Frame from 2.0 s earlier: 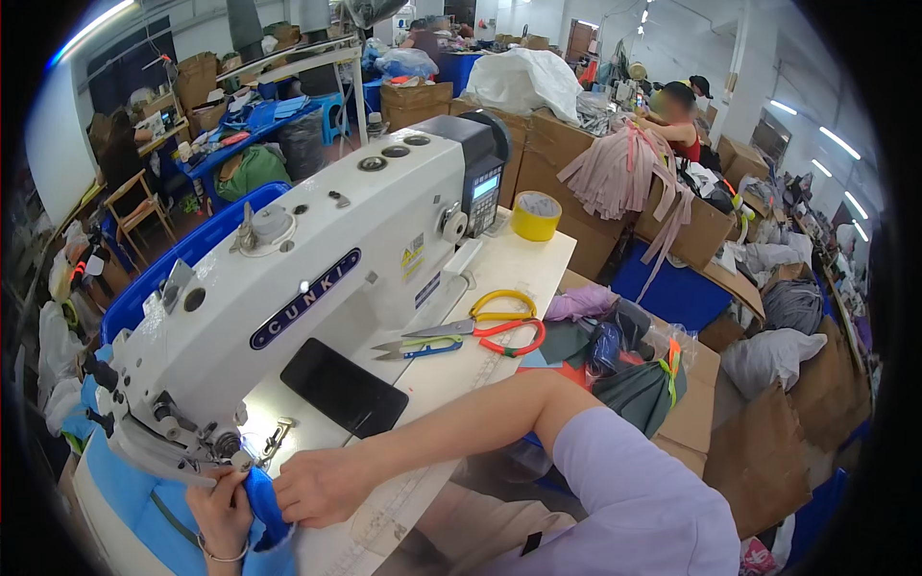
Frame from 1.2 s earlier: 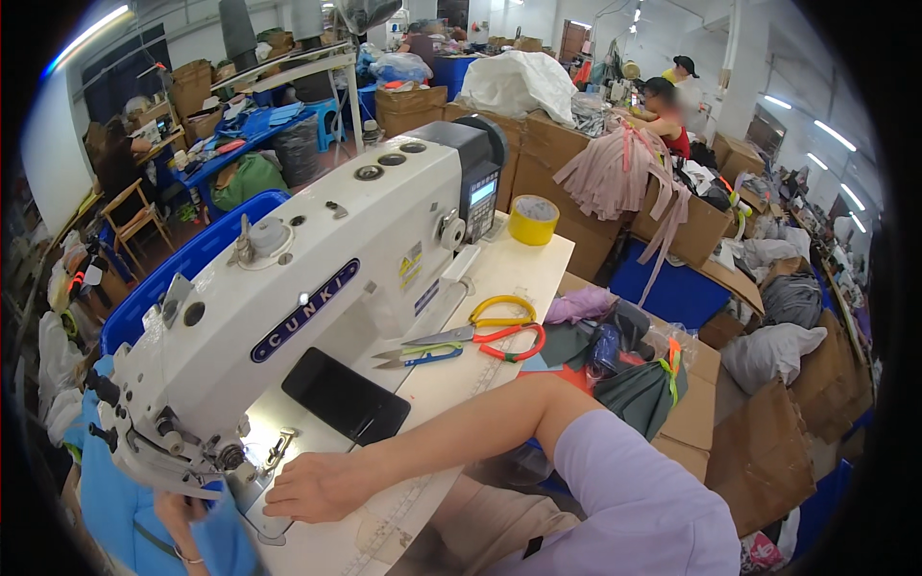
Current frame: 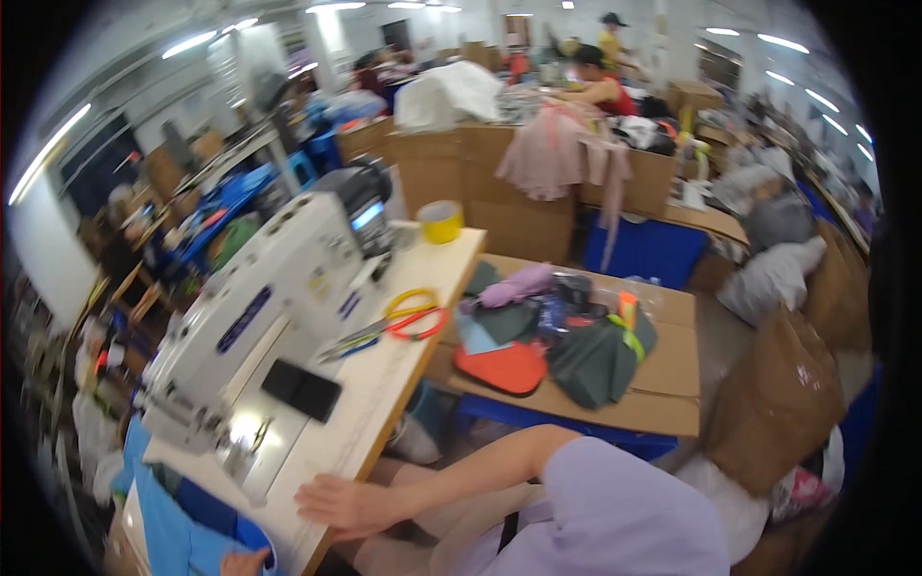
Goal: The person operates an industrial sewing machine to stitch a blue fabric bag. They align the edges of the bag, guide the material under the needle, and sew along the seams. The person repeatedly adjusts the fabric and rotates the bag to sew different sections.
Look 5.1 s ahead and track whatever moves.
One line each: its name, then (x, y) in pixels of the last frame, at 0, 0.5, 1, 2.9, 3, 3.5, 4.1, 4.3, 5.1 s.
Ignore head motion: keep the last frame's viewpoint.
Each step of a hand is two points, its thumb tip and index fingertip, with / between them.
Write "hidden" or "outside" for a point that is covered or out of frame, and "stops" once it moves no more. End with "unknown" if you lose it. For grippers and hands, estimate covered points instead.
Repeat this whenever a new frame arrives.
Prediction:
light blue fabric bag with dark blue mesh and green lining: (187, 530) (160, 522) hidden (265, 544) (263, 542) (246, 537) (241, 525) stops
left hand: (275, 570)/(256, 551) (207, 539)/(206, 547) unknown
right hand: (339, 539)/(299, 510) (329, 537)/(293, 502) outside (362, 568)/(370, 571) (366, 573)/(377, 573) (298, 497)/(287, 481) (268, 472)/(262, 466) (273, 470)/(256, 459) (271, 472)/(270, 470)

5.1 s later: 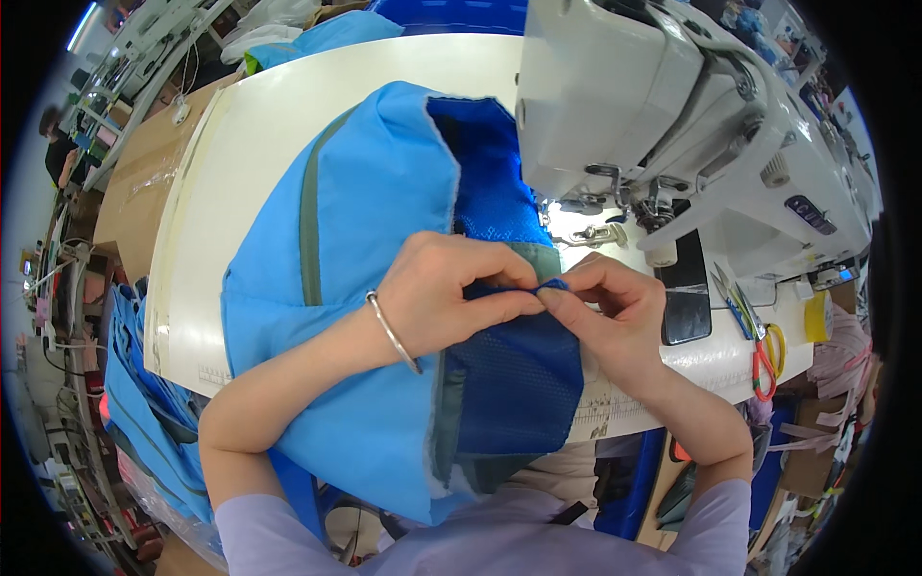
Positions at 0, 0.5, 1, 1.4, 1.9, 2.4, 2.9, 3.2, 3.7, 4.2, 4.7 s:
light blue fabric bag with dark blue mesh and green lining: (401, 302) (397, 295) (407, 330) (420, 345) (407, 344) (408, 340) (401, 321) (399, 304) (392, 304) stops
left hand: (517, 311)/(521, 288) (488, 322)/(484, 302) (499, 273)/(501, 259) (497, 276)/(505, 253) (490, 257)/(496, 244) (507, 251)/(505, 239) (512, 256)/(508, 236) (519, 249)/(524, 242) (511, 256)/(516, 242) (496, 280)/(521, 252) (502, 255)/(519, 236)
right hand: (545, 302)/(543, 292) (559, 324)/(559, 297) (540, 388)/(543, 369) (531, 391)/(533, 371) (534, 391)/(537, 373) (535, 389)/(536, 373) (537, 307)/(541, 274) (533, 307)/(540, 263) (536, 301)/(544, 248) (534, 307)/(540, 259) (535, 277)/(551, 263)

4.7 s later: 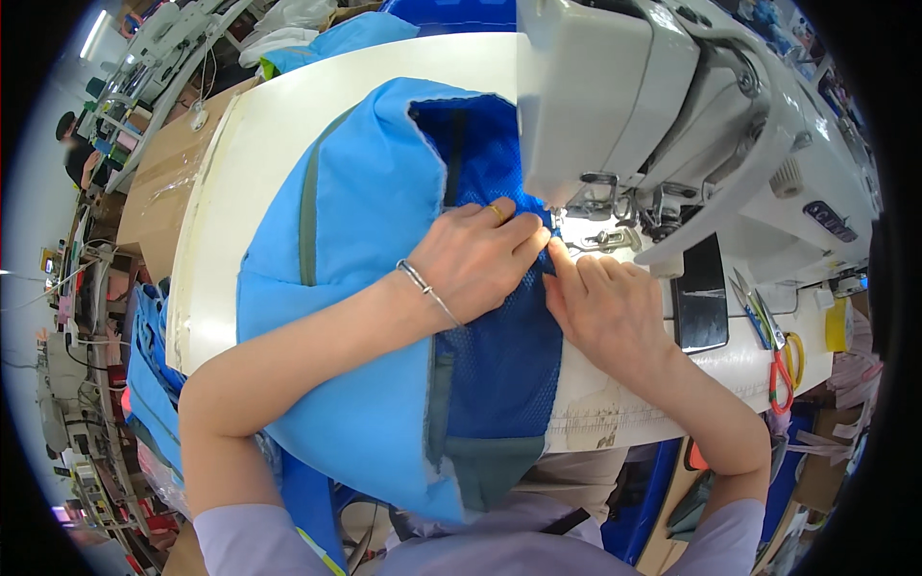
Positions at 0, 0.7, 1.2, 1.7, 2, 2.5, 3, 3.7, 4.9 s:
light blue fabric bag with dark blue mesh and green lining: (401, 300) (405, 303) (409, 307) (413, 316) (405, 328) (412, 357) (428, 368) (439, 361) (386, 300)
left hand: (514, 258)/(531, 239) (504, 255)/(539, 228) (499, 237)/(537, 215) (502, 234)/(538, 219) (489, 229)/(519, 210) (474, 385)/(510, 372) (471, 365)/(511, 359) (478, 359)/(520, 348) (467, 364)/(525, 324)
right hand: (548, 281)/(564, 267) (543, 285)/(552, 252) (639, 208)/(642, 200) (643, 198)/(647, 193) (569, 438)/(588, 421) (442, 533)/(455, 542) (517, 484)/(537, 473) (531, 387)/(539, 374) (538, 410)/(538, 383)

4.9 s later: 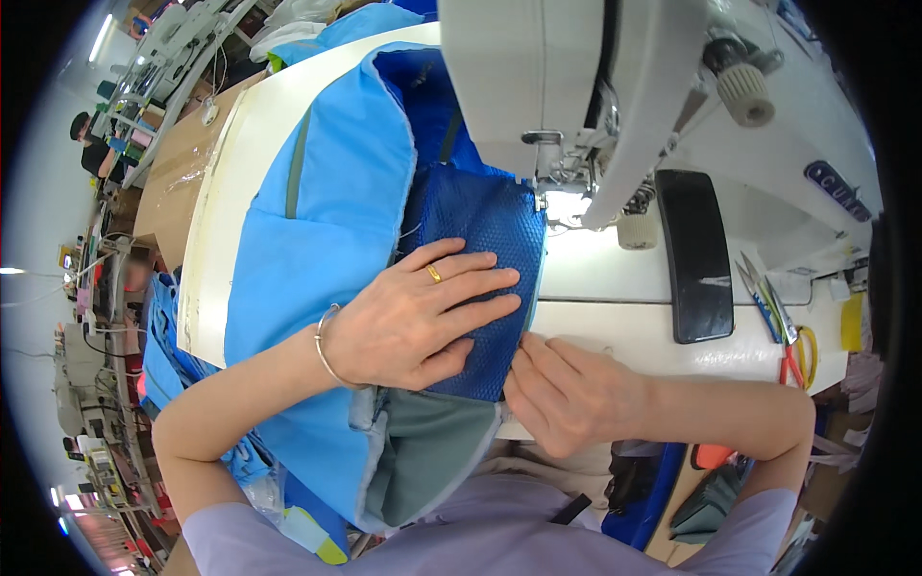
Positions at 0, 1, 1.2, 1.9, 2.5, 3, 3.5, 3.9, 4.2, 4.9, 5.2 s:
light blue fabric bag with dark blue mesh and green lining: (375, 281) (387, 232) (386, 234) (387, 281) (381, 217) (374, 207) (281, 287) (390, 276) (382, 298) (382, 262) (383, 255)
left hand: (455, 346)/(512, 305) (490, 248)/(524, 226) (488, 261)/(533, 234) (471, 320)/(520, 301) (486, 266)/(521, 247) (321, 137)/(311, 106) (36, 263)/(61, 209) (170, 376)/(139, 332) (503, 319)/(534, 296) (497, 256)/(524, 224) (499, 243)/(523, 216)
right hand: (528, 396)/(526, 367) (560, 308)/(549, 286) (560, 321)/(546, 292) (529, 398)/(535, 377) (543, 351)/(538, 327) (541, 312)/(542, 263) (477, 455)/(460, 409) (472, 481)/(467, 472) (475, 481)/(477, 472) (488, 488)/(485, 482) (489, 480)/(489, 476)

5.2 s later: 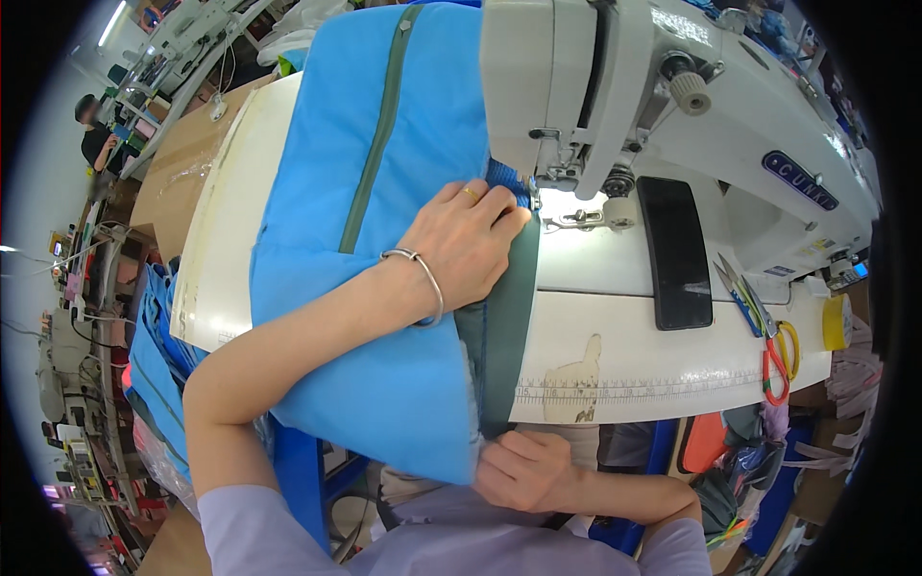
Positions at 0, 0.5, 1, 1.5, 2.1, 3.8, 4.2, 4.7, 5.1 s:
light blue fabric bag with dark blue mesh and green lining: (389, 245) (389, 243) (387, 237) (388, 240) (383, 253) (393, 338) (395, 316) (405, 281) (410, 257)
left hand: (496, 241)/(519, 217) (500, 232)/(520, 210) (496, 240)/(521, 218) (496, 237)/(525, 209) (249, 216)/(246, 209) (463, 342)/(519, 327) (473, 351)/(520, 335) (491, 283)/(529, 275) (394, 159)/(419, 135)
right hand: (482, 470)/(482, 464) (481, 458)/(485, 453) (471, 461)/(478, 460) (479, 461)/(480, 454) (456, 469)/(489, 450) (471, 546)/(469, 530) (483, 531)/(479, 519) (508, 479)/(504, 466) (524, 436)/(528, 425)

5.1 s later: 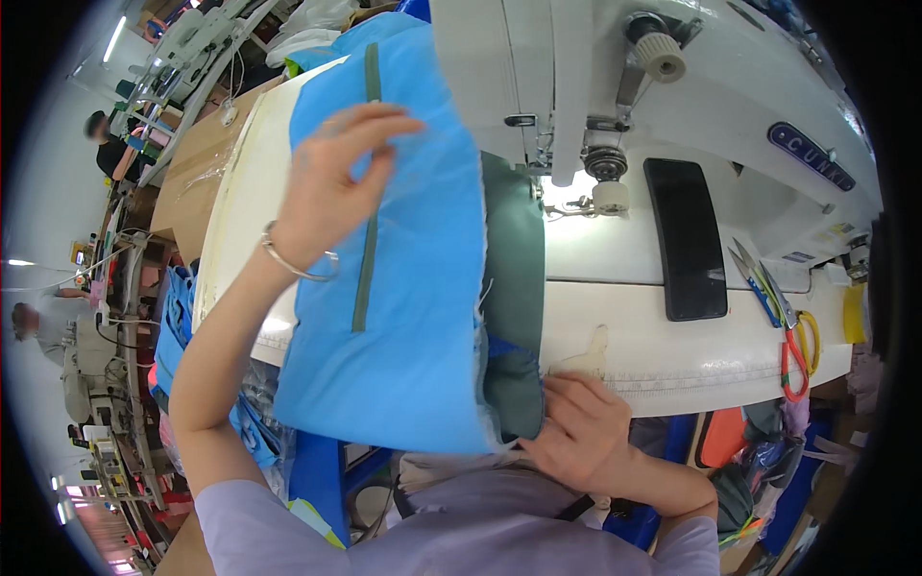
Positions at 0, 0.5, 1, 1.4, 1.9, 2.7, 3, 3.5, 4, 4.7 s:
light blue fabric bag with dark blue mesh and green lining: (411, 252) (397, 231) (395, 216) (268, 398) (380, 382) (409, 323) (422, 319) (388, 301) (397, 295) (410, 266)
left hand: (388, 156)/(410, 130) (306, 171)/(312, 180) (317, 209)/(312, 229) (111, 453)/(120, 441) (481, 319)/(505, 271) outside (447, 153)/(441, 119) (482, 325)/(523, 284) (493, 318)/(519, 280) (498, 283)/(525, 255)
right hand: (528, 430)/(531, 418) (515, 402)/(512, 379) (541, 289)/(533, 232) (387, 514)/(387, 494) (429, 538)/(420, 525) (402, 528)/(401, 518) (401, 525)/(400, 515) (411, 525)/(407, 517) (439, 533)/(427, 528) (458, 491)/(465, 485)

